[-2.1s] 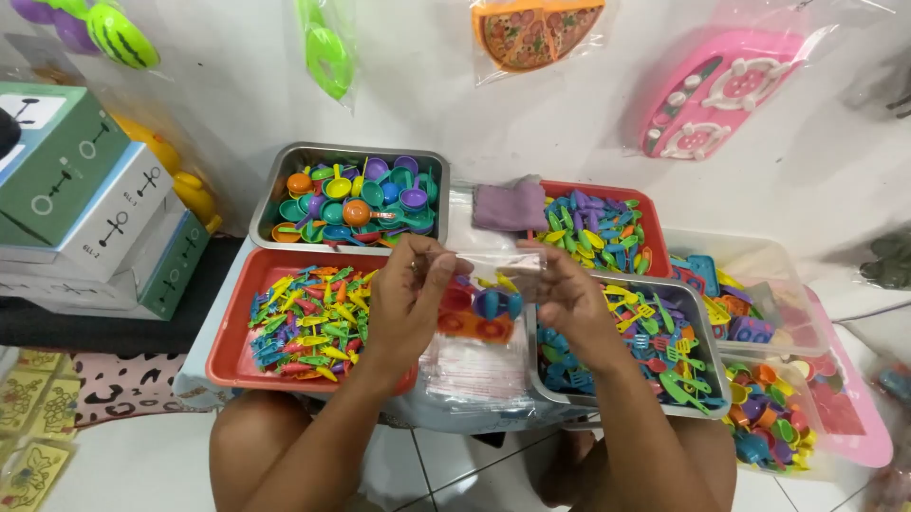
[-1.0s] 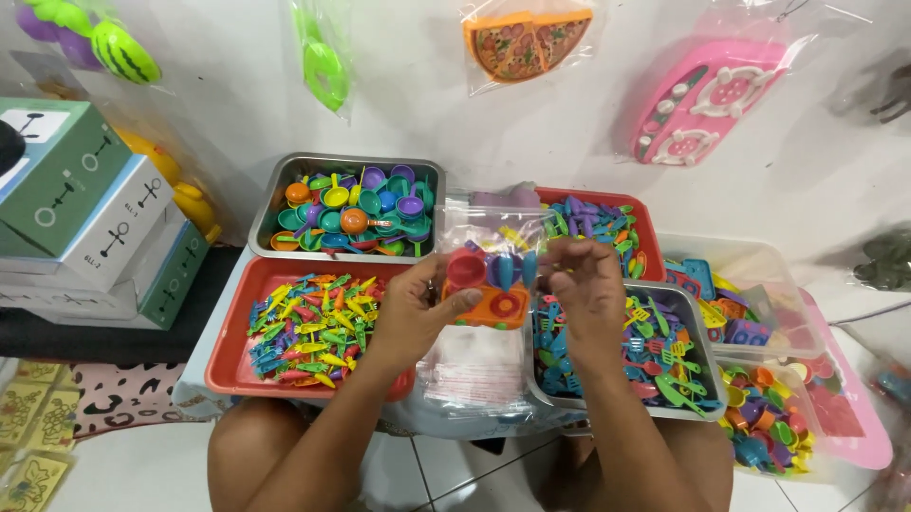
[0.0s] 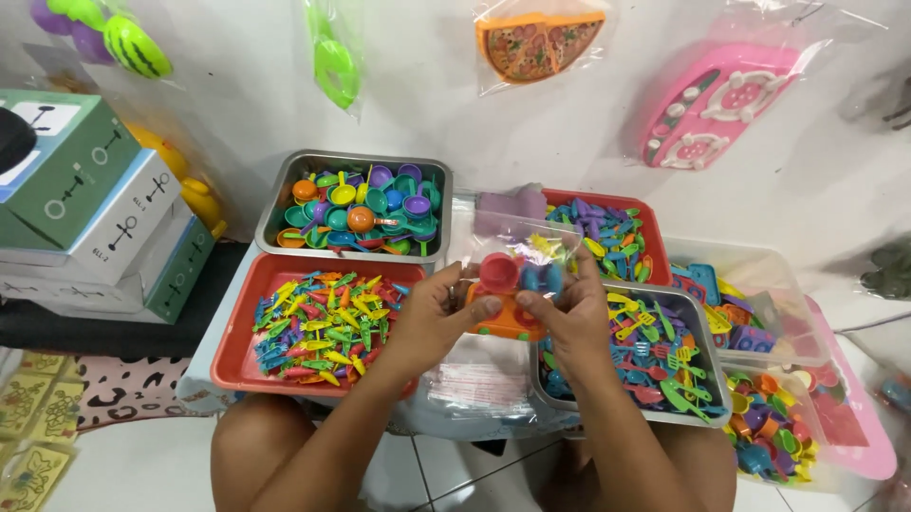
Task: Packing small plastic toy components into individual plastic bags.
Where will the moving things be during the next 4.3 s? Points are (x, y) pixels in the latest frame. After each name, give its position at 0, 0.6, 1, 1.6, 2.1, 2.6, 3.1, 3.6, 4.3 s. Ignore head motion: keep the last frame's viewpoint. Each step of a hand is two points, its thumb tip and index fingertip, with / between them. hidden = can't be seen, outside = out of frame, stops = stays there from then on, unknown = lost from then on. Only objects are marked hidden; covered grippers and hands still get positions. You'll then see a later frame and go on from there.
clear bag of toy kitchen pieces: (518, 280) (507, 298) (492, 306) (498, 298) (500, 310) (502, 301) (498, 272) (506, 295) (202, 420)
left hand: (496, 306)/(493, 281) (469, 283)/(466, 250) (447, 265)/(450, 258) (478, 298)/(499, 284) (504, 310)/(525, 272) (495, 310)/(494, 262) (498, 314)/(496, 280) (494, 347)/(496, 317) (230, 473)/(204, 437)
right hand: (519, 300)/(564, 237) (509, 318)/(565, 230) (499, 323)/(547, 236) (511, 314)/(573, 239) (483, 361)/(495, 262) (582, 387)/(561, 248) (519, 309)/(523, 281) (525, 331)/(534, 311) (452, 361)/(466, 294)

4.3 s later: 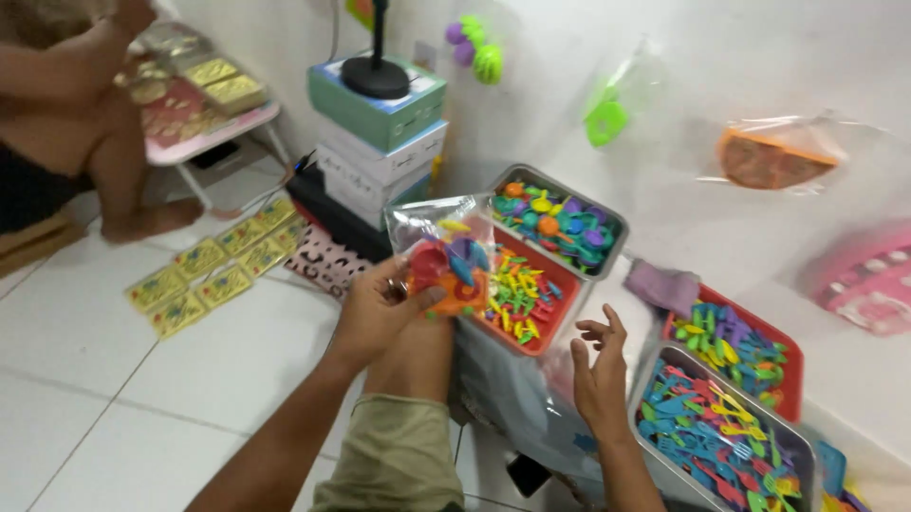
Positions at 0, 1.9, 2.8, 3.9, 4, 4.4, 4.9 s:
clear bag of toy kitchen pieces: (446, 257) (290, 341) stops
purple cloth: (662, 286) (662, 286) (662, 286) (662, 286) (662, 286) (664, 272) (673, 265)
yellow toy stove: (826, 504) (826, 504) (826, 504) (904, 465) (844, 424) (646, 213) (582, 220)
left hand: (436, 298)/(431, 272) (279, 372)/(248, 381) (646, 366)/(654, 337) (607, 424)/(620, 393) (658, 458)/(676, 408) (625, 186)/(663, 199) (564, 189)/(599, 195)
right hand: (578, 340)/(608, 307) (524, 326)/(515, 315) (734, 421)/(739, 411) outside/(910, 473) (888, 442)/(863, 426) (673, 272)/(673, 266) (695, 258)/(694, 268)

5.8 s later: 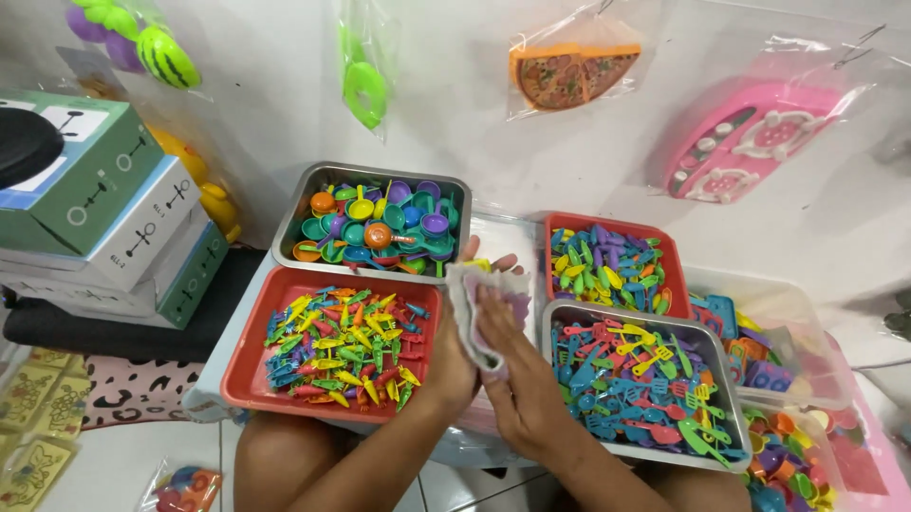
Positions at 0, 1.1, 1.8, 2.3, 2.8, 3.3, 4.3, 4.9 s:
purple cloth: (488, 313) (488, 323) (543, 286) (502, 306) (528, 299) (526, 304) (515, 289) (632, 264)
yellow toy stove: (478, 267) (462, 276) (503, 323) (495, 314) (488, 307) (480, 293) (481, 281) (512, 326)
left hand: (449, 283)/(475, 238) (446, 293)/(472, 246) (491, 304)/(523, 260) (465, 286)/(494, 242) (506, 306)/(511, 273) (494, 298)/(484, 248) (495, 307)/(497, 289) (505, 333)/(502, 301)
right hand: (484, 365)/(472, 309) (487, 361)/(477, 310) (521, 342)/(517, 295) (486, 359)/(477, 305) (525, 328)/(508, 280) (526, 333)/(531, 281) (521, 323)/(526, 283) (671, 258)/(667, 273)

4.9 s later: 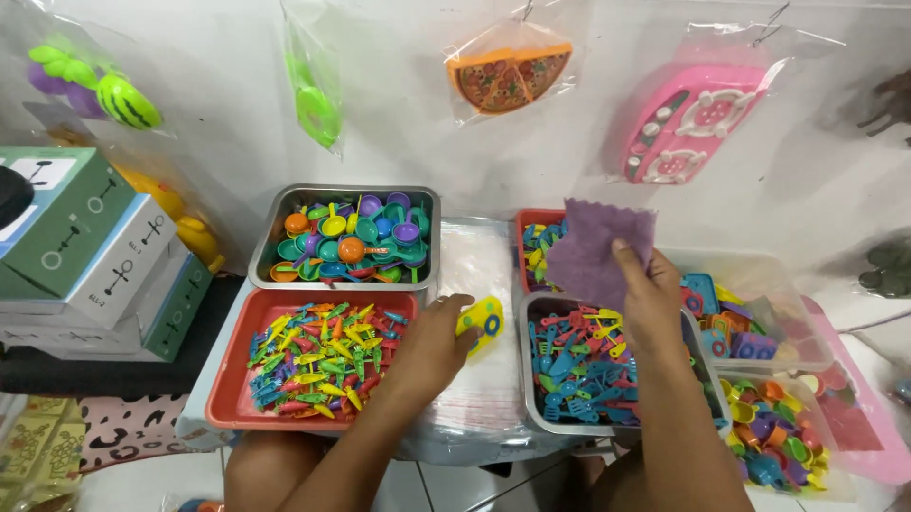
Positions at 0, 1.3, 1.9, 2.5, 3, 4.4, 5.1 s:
purple cloth: (599, 252) (436, 293) (465, 288) (458, 309) (474, 302) (464, 308) (470, 294)
small yellow toy pot: hidden hidden (726, 280) (462, 296) (498, 292) (476, 310) (491, 299)
left hand: (474, 332)/(470, 301) (428, 313)/(428, 268) (446, 268)/(446, 289) (446, 302)/(466, 301) (488, 320)/(497, 303) (451, 319)/(470, 308) (469, 309)/(472, 342)
right hand: (623, 240)/(620, 255) (721, 398)/(735, 410) (714, 291)/(736, 317) (469, 312)/(470, 285) (501, 307)/(513, 274) (470, 333)/(480, 325) (502, 315)/(486, 277)

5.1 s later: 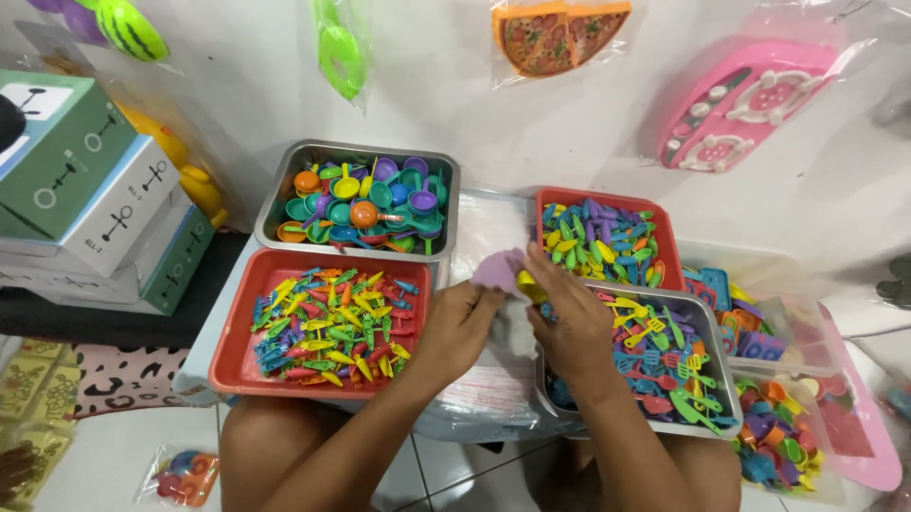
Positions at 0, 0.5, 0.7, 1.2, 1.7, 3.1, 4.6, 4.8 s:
purple cloth: (500, 274) (490, 270) (445, 244) (440, 247) (442, 248) (485, 257) (512, 283) (514, 281)
small yellow toy pot: (530, 284) (536, 290) (521, 270) (499, 265) stops
left hand: (497, 291)/(497, 325) (483, 282)/(493, 301) (413, 234)/(430, 234) (408, 212)/(413, 213) (409, 223)/(426, 227) (479, 289)/(481, 264) (520, 291)/(523, 265) (518, 288)/(525, 270)
right hand: (529, 299)/(520, 259) (518, 304)/(527, 256) (506, 287)/(518, 253) (562, 214)/(550, 193) (607, 232)/(620, 228) (525, 291)/(522, 267) (538, 293)/(533, 273) (540, 288)/(537, 258)

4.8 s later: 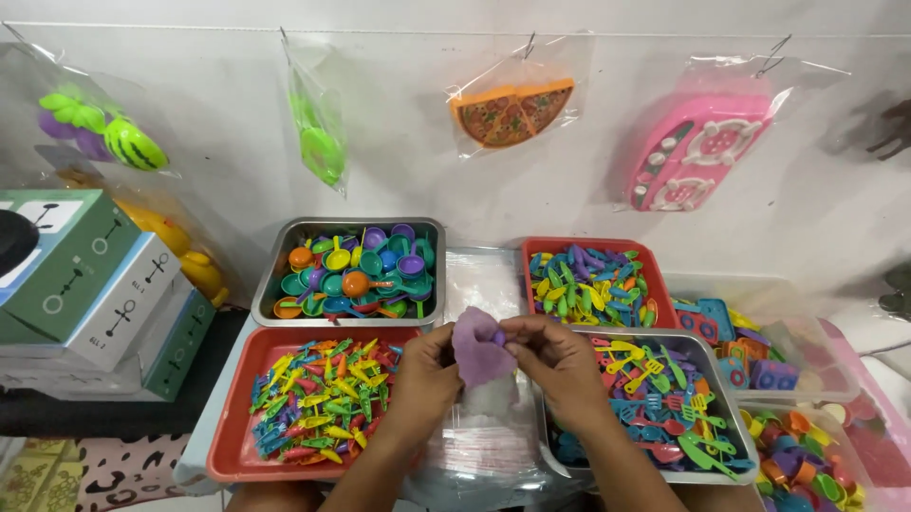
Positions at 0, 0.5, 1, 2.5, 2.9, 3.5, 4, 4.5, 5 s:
purple cloth: (481, 351) (415, 312) (422, 311) (472, 351) (489, 332) (481, 336) (466, 331) (454, 342) (460, 331)
small purple toy vegetable: (498, 337) (489, 363) (481, 355) hidden hidden hidden hidden hidden hidden
red toy utensils: hidden hidden hidden (505, 399) (519, 334) (516, 349) (501, 330) (489, 342) (499, 329)
left hand: (486, 358)/(492, 339) (386, 307)/(407, 298) (397, 311)/(410, 311) (472, 354)/(489, 352) (482, 367)/(497, 359) (481, 356)/(489, 347) (482, 357)/(474, 331) stops
right hand: (508, 356)/(502, 327) (494, 369)/(493, 350) (573, 360)/(568, 346) (507, 364)/(506, 344) (513, 352)/(512, 331) (528, 330)/(528, 315) (509, 338)/(517, 314) (494, 353)/(491, 342) (508, 334)/(512, 323)

